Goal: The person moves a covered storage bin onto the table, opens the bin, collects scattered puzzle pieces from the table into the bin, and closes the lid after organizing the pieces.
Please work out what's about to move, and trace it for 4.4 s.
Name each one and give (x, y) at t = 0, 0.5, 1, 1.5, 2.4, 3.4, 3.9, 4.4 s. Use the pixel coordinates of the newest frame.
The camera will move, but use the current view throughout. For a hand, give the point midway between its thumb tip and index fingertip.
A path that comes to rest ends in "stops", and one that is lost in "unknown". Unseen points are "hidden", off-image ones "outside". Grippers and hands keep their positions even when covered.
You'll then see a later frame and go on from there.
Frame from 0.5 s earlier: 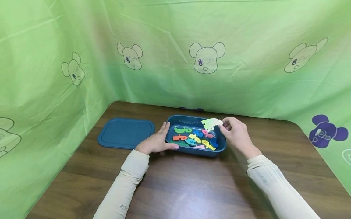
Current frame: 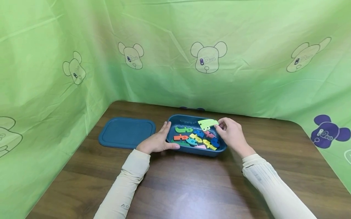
light green puzzle piece: (207, 124) (204, 127) (204, 130) stops
blue plastic bin lid: (127, 133) (127, 133) (127, 133) (127, 133) (127, 133) (127, 134) (126, 127) (136, 116)
right hand: (226, 125) (224, 127) (221, 130) (220, 129) (161, 147) (150, 141) (153, 133) (165, 124)

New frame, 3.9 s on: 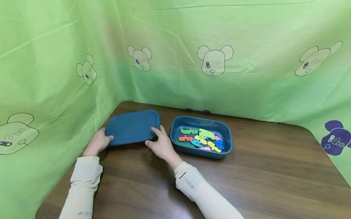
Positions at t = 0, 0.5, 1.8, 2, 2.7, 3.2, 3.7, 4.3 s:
blue plastic bin lid: (133, 127) (142, 117) (183, 120) (189, 123) (201, 131) (202, 134) stops
left hand: (118, 132) (132, 124) (169, 131) (174, 132) (186, 138) (188, 141) (191, 136) (193, 132)
right hand: (158, 134) (170, 125) (214, 134) (220, 136) (232, 147) (234, 151) (231, 143) (226, 137)

